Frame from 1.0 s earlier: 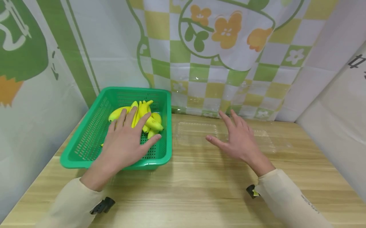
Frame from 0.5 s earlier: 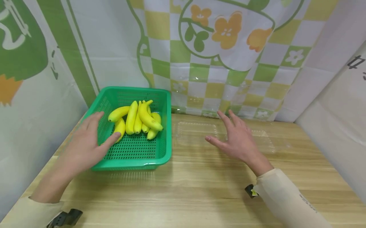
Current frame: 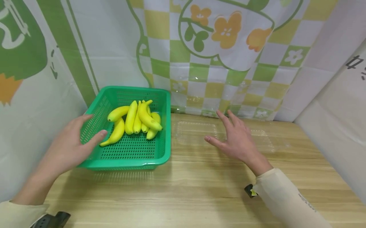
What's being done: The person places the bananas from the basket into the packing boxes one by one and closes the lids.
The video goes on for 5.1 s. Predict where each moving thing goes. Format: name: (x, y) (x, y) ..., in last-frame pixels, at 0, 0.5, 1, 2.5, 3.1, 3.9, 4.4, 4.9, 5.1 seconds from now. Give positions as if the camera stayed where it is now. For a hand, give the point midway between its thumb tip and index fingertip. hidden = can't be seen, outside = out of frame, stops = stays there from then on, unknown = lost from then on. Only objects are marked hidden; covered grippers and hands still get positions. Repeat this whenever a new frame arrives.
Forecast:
left hand: (96, 122) (83, 123) (80, 124) (82, 125) stops
right hand: (206, 123) (208, 122) (203, 115) (149, 100) (137, 97) (128, 92) (128, 89) (135, 91) (137, 93)

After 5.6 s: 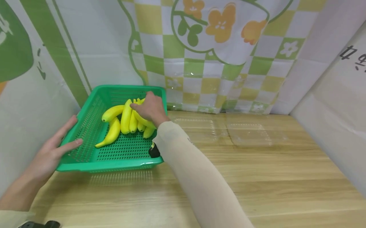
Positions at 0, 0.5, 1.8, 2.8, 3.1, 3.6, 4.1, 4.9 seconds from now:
yellow banana: (141, 118) (139, 112) (138, 111) (135, 107) (132, 103) (139, 95) (153, 94) (170, 99)
right hand: (136, 100) (134, 115) (135, 119) (133, 114) (130, 109) (136, 104) (146, 98) (165, 102)

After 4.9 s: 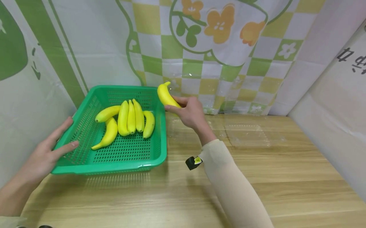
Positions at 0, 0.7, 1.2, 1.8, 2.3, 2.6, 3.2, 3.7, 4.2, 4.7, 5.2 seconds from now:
yellow banana: (169, 100) (181, 109) (184, 109) (185, 111) (186, 114) (185, 118) (184, 122) (183, 127) (183, 129) stops
right hand: (163, 102) (175, 111) (179, 111) (180, 112) (181, 116) (180, 119) (180, 123) (180, 128) (179, 130) stops

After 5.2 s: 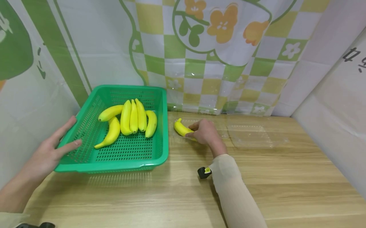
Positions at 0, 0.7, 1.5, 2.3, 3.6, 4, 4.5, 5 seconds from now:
right hand: (182, 131) (182, 125) (183, 119) (183, 118) (178, 113) (176, 111) (173, 109) (170, 103)

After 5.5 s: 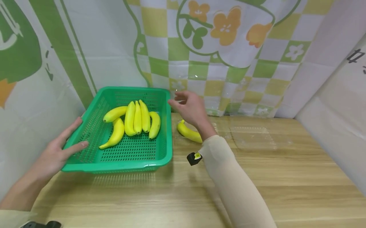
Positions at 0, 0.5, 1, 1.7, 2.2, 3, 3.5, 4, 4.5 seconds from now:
right hand: (167, 98) (160, 95) (152, 91) (144, 88) (138, 92) (136, 99) (136, 103) (131, 111) (135, 116)

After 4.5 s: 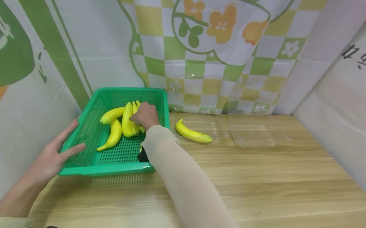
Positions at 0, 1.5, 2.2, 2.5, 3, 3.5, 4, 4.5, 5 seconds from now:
pair of yellow bananas: (135, 117) (134, 113) (134, 112) (134, 112) (133, 112) (132, 112) (132, 109) (128, 101) (121, 98)
right hand: (132, 117) (133, 120) (132, 124) (131, 125) (130, 124) (128, 120) (129, 114) (126, 110) (123, 99)

